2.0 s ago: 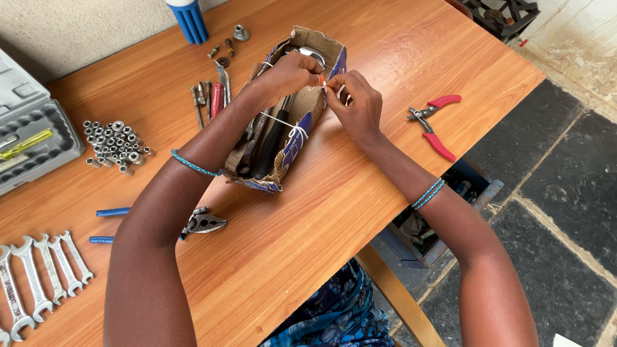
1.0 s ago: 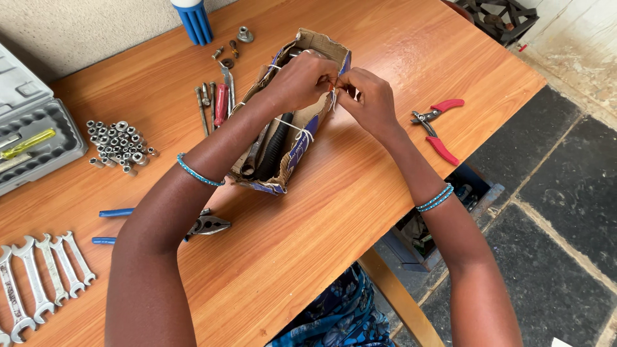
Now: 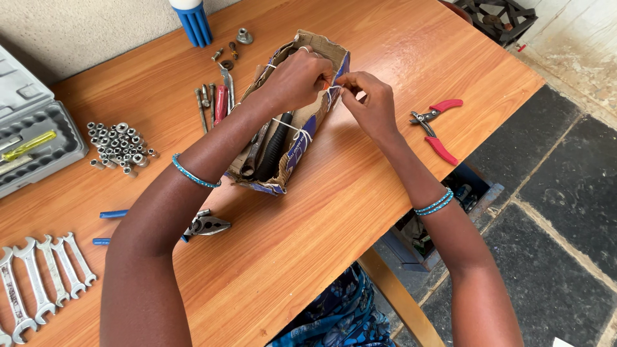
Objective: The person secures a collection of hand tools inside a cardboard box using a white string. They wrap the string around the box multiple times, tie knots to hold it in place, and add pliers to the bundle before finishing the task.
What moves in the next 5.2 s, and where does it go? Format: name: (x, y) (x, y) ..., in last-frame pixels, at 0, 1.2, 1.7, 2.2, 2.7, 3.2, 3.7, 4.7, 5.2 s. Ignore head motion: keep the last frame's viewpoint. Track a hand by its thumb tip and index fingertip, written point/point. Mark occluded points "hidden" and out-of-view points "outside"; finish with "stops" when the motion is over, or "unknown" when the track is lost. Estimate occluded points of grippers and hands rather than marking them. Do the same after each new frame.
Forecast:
white string: (331, 90) (334, 92) (336, 84) (341, 79) (331, 90) (330, 90) (334, 89) (313, 75) (313, 75)
blue-handled pliers: (199, 225) (199, 225) (199, 225) (199, 225) (199, 225) (199, 225) (199, 225) (199, 225) (185, 225)
left hand: (317, 80)/(323, 82) (332, 94)/(332, 89) (332, 93)/(333, 86) (333, 93)/(333, 86) (327, 82)/(325, 87) (329, 85)/(326, 89) (327, 86)/(324, 86) (219, 80)/(211, 53) (170, 243)/(157, 205)
right hand: (342, 89)/(339, 80) (338, 82)/(339, 84) (337, 80)/(338, 83) (341, 80)/(342, 73) (337, 93)/(340, 87) (336, 91)/(340, 89) (347, 84)/(348, 80) (357, 99)/(326, 81) (212, 232)/(202, 207)

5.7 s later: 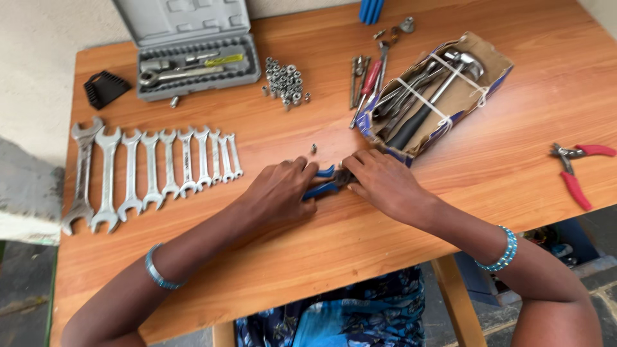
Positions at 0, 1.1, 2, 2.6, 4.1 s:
cardboard box: (436, 96) (436, 96) (442, 96) (410, 117) (441, 90)
white string: (429, 104) (444, 105) (425, 101) stops
blue-handled pliers: (333, 179) hidden (400, 110) (447, 86) (447, 86)
left hand: (310, 205)/(310, 173) (430, 129)/(422, 107) (381, 125)/(383, 113) (295, 274)/(277, 261) (349, 61)/(341, 64)
right hand: (351, 186)/(349, 164) (453, 129)/(456, 119) (419, 138)/(410, 131) (341, 159)/(341, 156) (363, 146)/(376, 109)

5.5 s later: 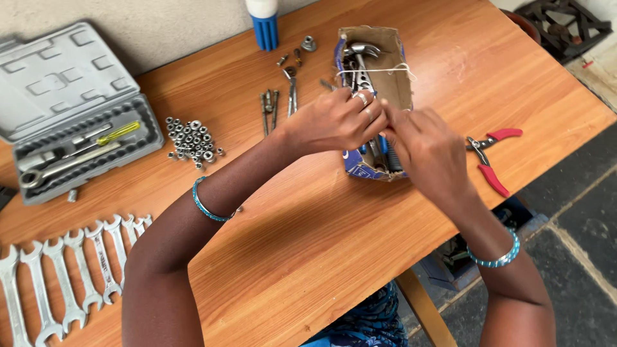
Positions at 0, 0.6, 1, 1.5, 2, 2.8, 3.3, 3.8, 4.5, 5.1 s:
red-handled screwdriver: (384, 120) (367, 96) (357, 93) (354, 86) (352, 111) (359, 137) stops
long metal bolt: (275, 110) (275, 110) (275, 110) (275, 110) (275, 110) (275, 110) (269, 115) (312, 96) (361, 98) hidden
left hand: (369, 119)/(372, 108) (347, 117)/(349, 109) (350, 125)/(349, 115) (349, 124)/(351, 119) (337, 113)/(341, 109) (257, 104)/(256, 96) (266, 119)/(252, 123) (310, 99)/(309, 100) (289, 87)/(288, 85) (294, 100)/(288, 104)
right hand: (386, 133)/(386, 100) (367, 114)/(369, 91) (352, 100)/(359, 87) (355, 98)/(348, 86) (353, 117)/(347, 95) (360, 141)/(351, 121) (332, 108)/(334, 102) (340, 113)/(337, 96) (359, 95)/(361, 84) (367, 79)/(364, 71)

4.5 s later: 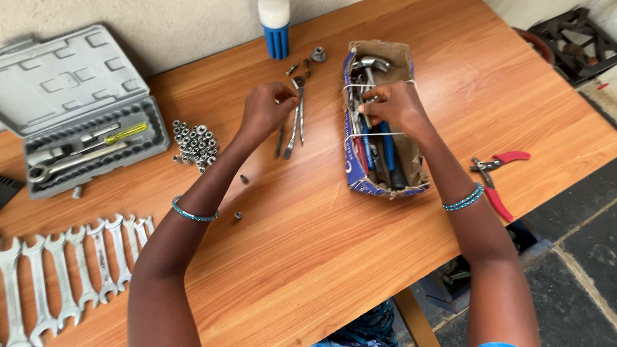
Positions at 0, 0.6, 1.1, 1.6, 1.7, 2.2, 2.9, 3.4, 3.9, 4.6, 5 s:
white string: (364, 86) (364, 86) (364, 86) (364, 86) (364, 86) (364, 86) (364, 86) (380, 83) (383, 82) (339, 84) (339, 84)
dark metal rod: (281, 137) (276, 122) (378, 109) (366, 117) hidden hidden hidden hidden hidden hidden hidden
left hand: (294, 98)/(293, 95) (298, 110)/(292, 114) (348, 130)/(349, 125) (338, 161)/(343, 132) (339, 163)/(343, 130) (341, 162)/(340, 121) (326, 164)/(334, 122) (332, 167)/(334, 122) (337, 166)/(338, 124) stops
right hand: (362, 109)/(365, 98) (370, 95)/(367, 87) (381, 126)/(380, 116) (364, 108)/(366, 101) (367, 99)/(366, 90) (371, 114)/(362, 110) (311, 89)/(306, 84) (406, 72)/(397, 72) (416, 79)/(421, 71) (433, 90)/(433, 78) (423, 127)/(395, 132)

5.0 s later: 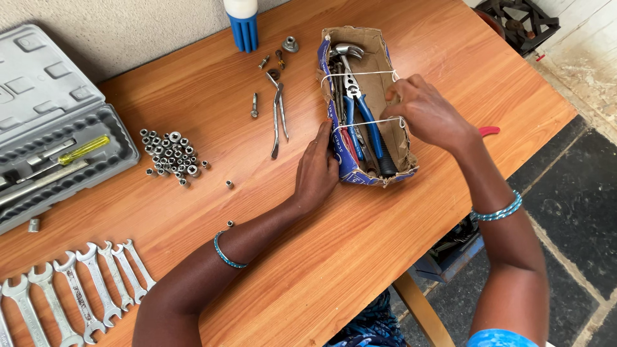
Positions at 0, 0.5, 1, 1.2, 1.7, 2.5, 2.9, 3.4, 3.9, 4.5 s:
silver metal tire levers: (279, 114) (279, 114) (279, 114) (279, 114) (277, 113) (278, 103) (334, 28) (364, 115) (345, 88) (339, 104)
right hand: (411, 113)/(384, 121) (406, 114)/(402, 111) (403, 94)/(398, 88) (336, 95)/(328, 84) (279, 118)/(273, 117) (284, 100)/(281, 97) (335, 56)/(339, 53) (358, 107)/(361, 114) (341, 81)/(344, 85) (337, 101)/(343, 96)

